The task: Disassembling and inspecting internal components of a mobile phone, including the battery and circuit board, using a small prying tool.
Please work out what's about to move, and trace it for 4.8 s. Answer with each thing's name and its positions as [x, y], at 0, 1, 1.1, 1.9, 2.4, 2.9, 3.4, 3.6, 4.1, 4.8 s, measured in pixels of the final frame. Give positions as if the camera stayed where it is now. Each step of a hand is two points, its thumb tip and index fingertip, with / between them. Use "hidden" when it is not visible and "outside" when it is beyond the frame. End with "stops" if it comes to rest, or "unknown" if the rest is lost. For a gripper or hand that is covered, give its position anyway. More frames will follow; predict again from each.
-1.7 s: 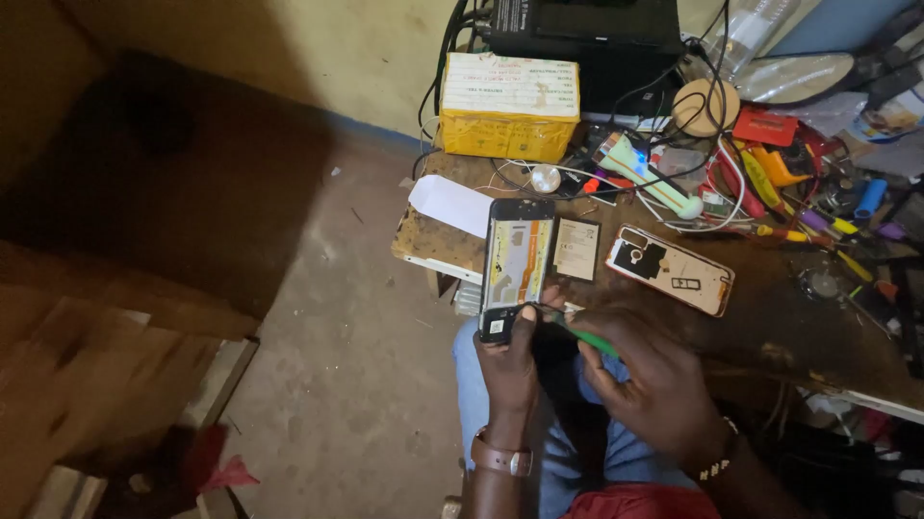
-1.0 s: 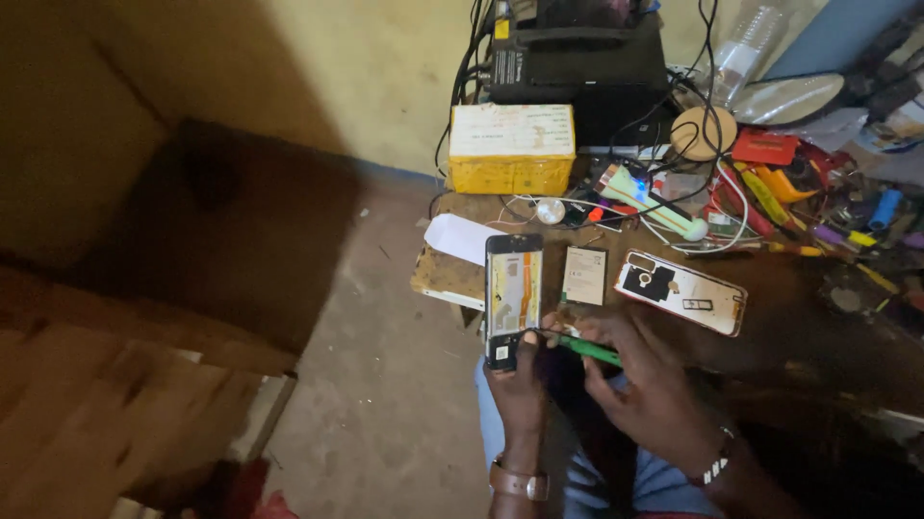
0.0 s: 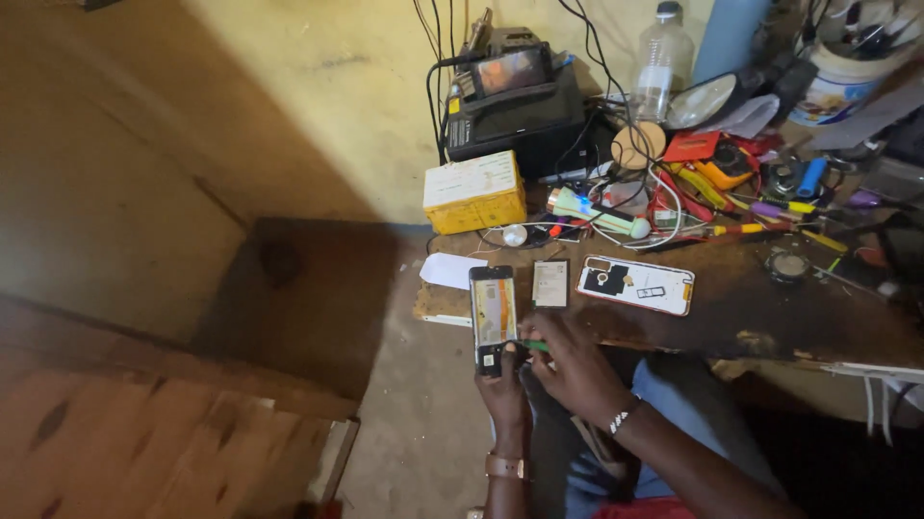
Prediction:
opened mobile phone with yellow label: [494, 319] [508, 315] [508, 316] [522, 312] [473, 371] [492, 370] [505, 385] [498, 386] [503, 387] [515, 395]
green-handled screwdriver: [533, 345] hidden hidden hidden [903, 385] [660, 303] [671, 282] [604, 266] [526, 253] [587, 304]
left hand: [510, 343]/[516, 344] [518, 344]/[524, 336] [513, 343]/[521, 335] [508, 326]/[511, 333] [454, 367]/[460, 358] [472, 357]/[469, 342] [487, 368]/[482, 341] [479, 371]/[482, 343] [487, 386]/[478, 337] [486, 379]/[508, 336]

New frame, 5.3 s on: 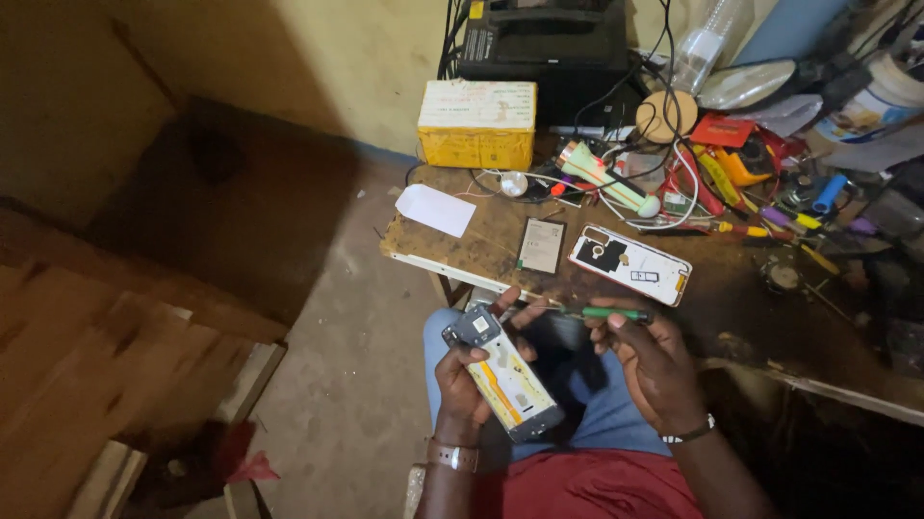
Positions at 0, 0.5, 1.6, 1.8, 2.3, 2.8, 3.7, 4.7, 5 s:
opened mobile phone with yellow label: [504, 373] [505, 378] [508, 376] [509, 375] [509, 375] [513, 374] [520, 377] [531, 379] [529, 375]
green-handled screwdriver: [603, 313] [602, 316] [597, 324] [597, 327] [595, 331] [590, 337] [599, 348] stops
left hand: [484, 356]/[517, 292] [483, 364]/[527, 303] [488, 363]/[527, 305] [490, 363]/[527, 305] [491, 360]/[528, 303] [496, 359]/[530, 303] [498, 335]/[526, 311] [490, 333]/[508, 307] [503, 329]/[509, 310]
right hand: [614, 317]/[596, 304] [608, 321]/[591, 308] [601, 327]/[587, 315] [598, 335]/[587, 320] [598, 338]/[586, 324] [588, 344]/[578, 328] [601, 356]/[587, 337] stops

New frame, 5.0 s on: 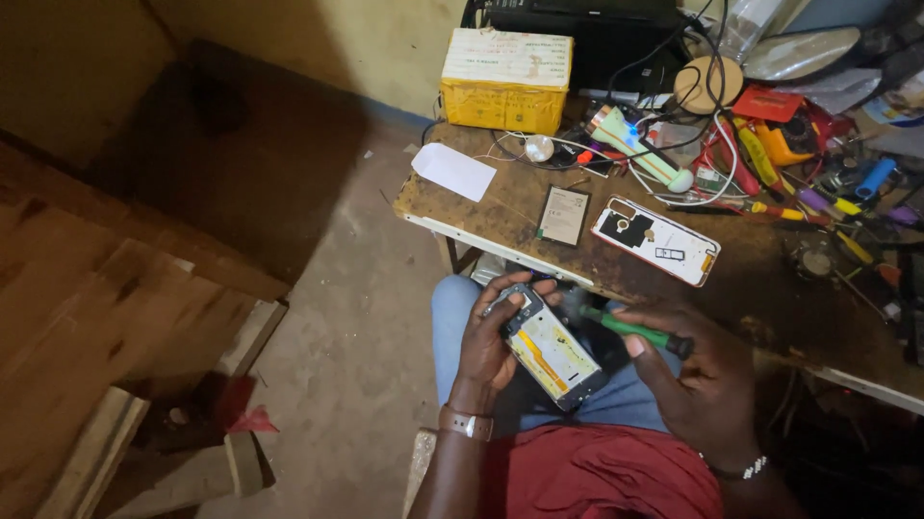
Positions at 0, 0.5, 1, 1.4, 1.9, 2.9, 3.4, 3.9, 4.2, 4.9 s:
green-handled screwdriver: [632, 329] [607, 339] [592, 329] [587, 327] [582, 327] [559, 309] [549, 300] [547, 294] [560, 301] [560, 307]
right hand: [631, 337]/[619, 318] [605, 347]/[590, 326] [587, 338]/[577, 316] [584, 336]/[574, 311] [580, 337]/[568, 315] [560, 330]/[546, 304] [549, 315]/[541, 287] [557, 313]/[542, 288] [552, 307]/[549, 265] [560, 314]/[549, 285]

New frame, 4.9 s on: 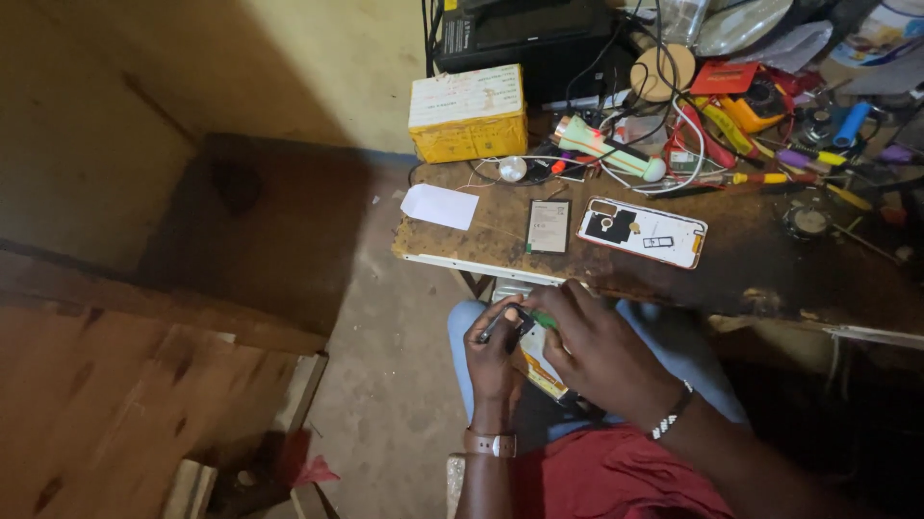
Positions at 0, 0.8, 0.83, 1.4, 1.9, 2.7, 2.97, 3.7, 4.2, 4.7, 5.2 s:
opened mobile phone with yellow label: [537, 359] [548, 359] [548, 358] [542, 360] [533, 347] [533, 348] [533, 347] [531, 347] [532, 348] [543, 350] [595, 286]
green-handled screwdriver: [541, 319] [770, 249] [772, 248] hidden hidden [760, 236] stops
left hand: [514, 309]/[515, 294] [503, 316]/[509, 298] [503, 316]/[509, 298] [501, 316]/[503, 303] [483, 309]/[488, 293] [483, 312]/[488, 290] [485, 311]/[490, 289] [483, 312]/[488, 290] [486, 311]/[492, 290] [502, 309]/[510, 292] [565, 241]/[576, 230]
right hand: [545, 325]/[528, 300] [766, 266]/[753, 243] [769, 268]/[755, 241] [761, 253]/[765, 230] [689, 250]/[687, 232] [636, 228]/[638, 228] [612, 252]/[619, 251] [617, 222]/[615, 217] [651, 216]/[646, 208] [675, 219]/[672, 213] [640, 219]/[638, 209]

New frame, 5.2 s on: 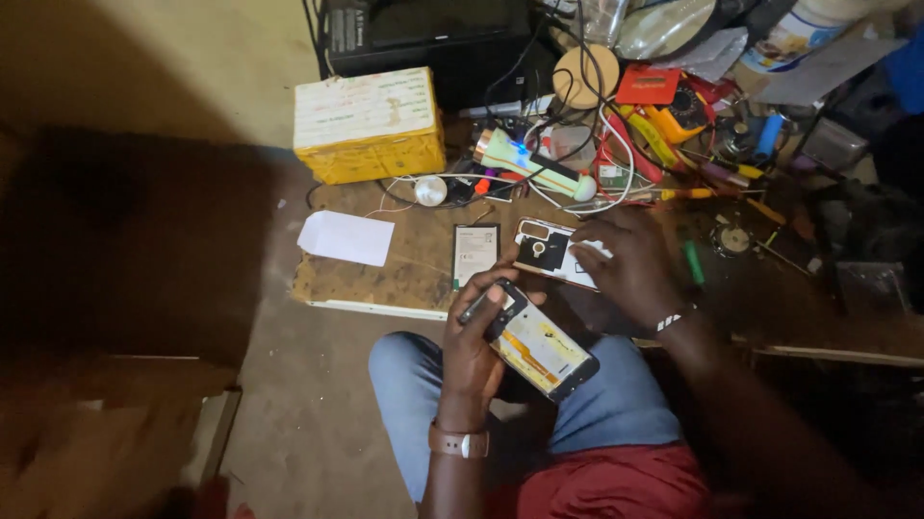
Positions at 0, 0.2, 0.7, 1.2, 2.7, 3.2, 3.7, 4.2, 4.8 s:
right hand: [576, 249]/[573, 238] [559, 249]/[558, 241] [572, 239]/[570, 233] [570, 236]/[577, 233] [566, 227]/[580, 216] [562, 222]/[576, 218] [562, 227]/[563, 223] [561, 230]/[566, 227] [556, 232]/[562, 233]

